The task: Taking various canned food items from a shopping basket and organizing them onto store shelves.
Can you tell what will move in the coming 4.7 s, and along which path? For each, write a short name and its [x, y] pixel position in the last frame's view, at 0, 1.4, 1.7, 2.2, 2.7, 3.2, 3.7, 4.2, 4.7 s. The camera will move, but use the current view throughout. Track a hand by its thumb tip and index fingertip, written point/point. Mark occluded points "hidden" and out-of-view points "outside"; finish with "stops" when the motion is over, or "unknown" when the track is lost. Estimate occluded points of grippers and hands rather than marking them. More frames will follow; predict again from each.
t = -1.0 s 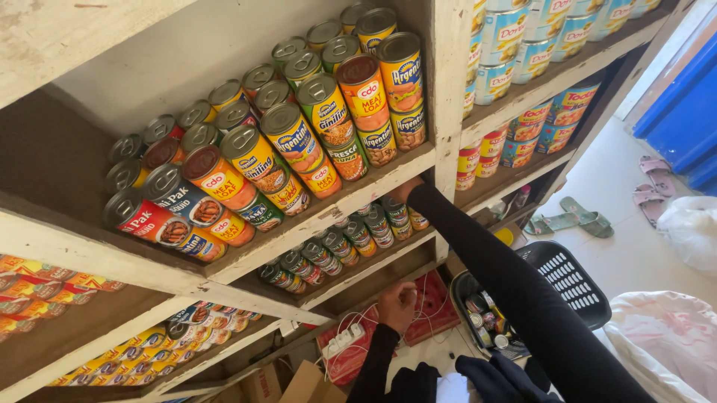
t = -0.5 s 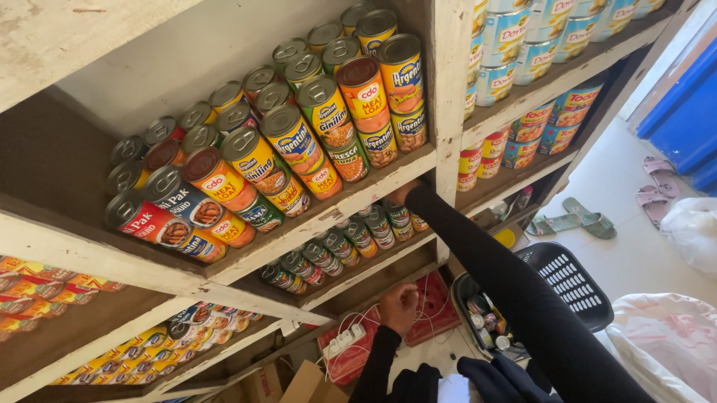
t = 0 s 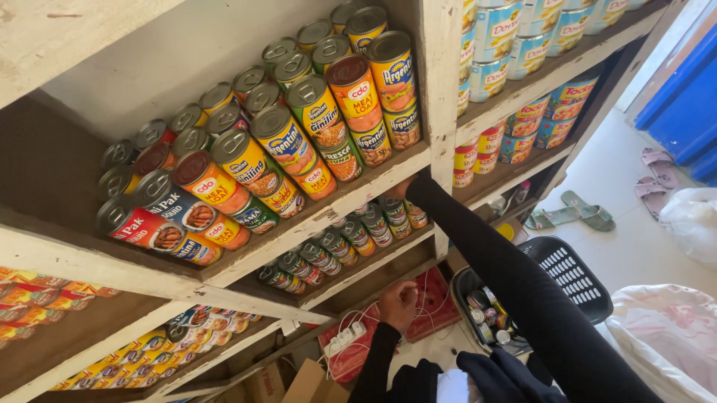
left hand: [415, 289]/[415, 286] [491, 361]/[489, 351] [498, 361]/[493, 347] [498, 317]/[497, 315] [474, 313]/[465, 308] [492, 311]/[489, 303] [497, 314]/[496, 306] [512, 295]/[507, 283] [525, 289]/[517, 277]
right hand: [377, 185]/[374, 174] [501, 388]/[501, 380] [526, 397]/[527, 391] [539, 321]/[537, 319] [528, 311]/[530, 307] [530, 319]/[530, 316] [530, 305]/[534, 307] [534, 298]/[536, 304] [543, 300]/[540, 307]

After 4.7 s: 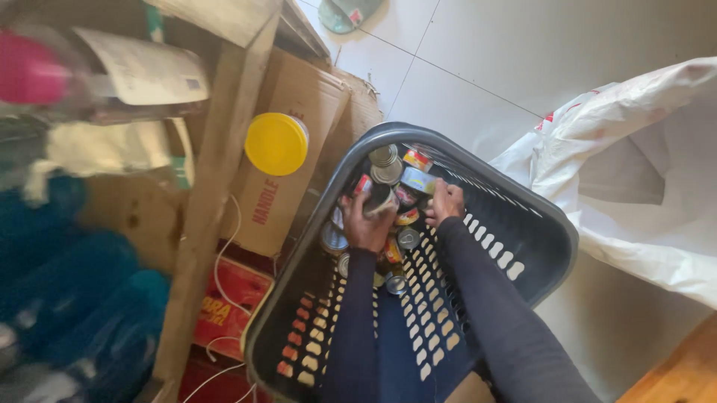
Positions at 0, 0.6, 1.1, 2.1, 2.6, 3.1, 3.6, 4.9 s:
short white and red 555 can with green pull tab: [380, 201] outside hidden hidden hidden hidden hidden hidden
short can with pale blue and yellow label: [419, 180] outside hidden hidden hidden hidden hidden hidden
left hand: [393, 210]/[369, 191] outside unknown
right hand: [439, 179]/[442, 187] outside unknown

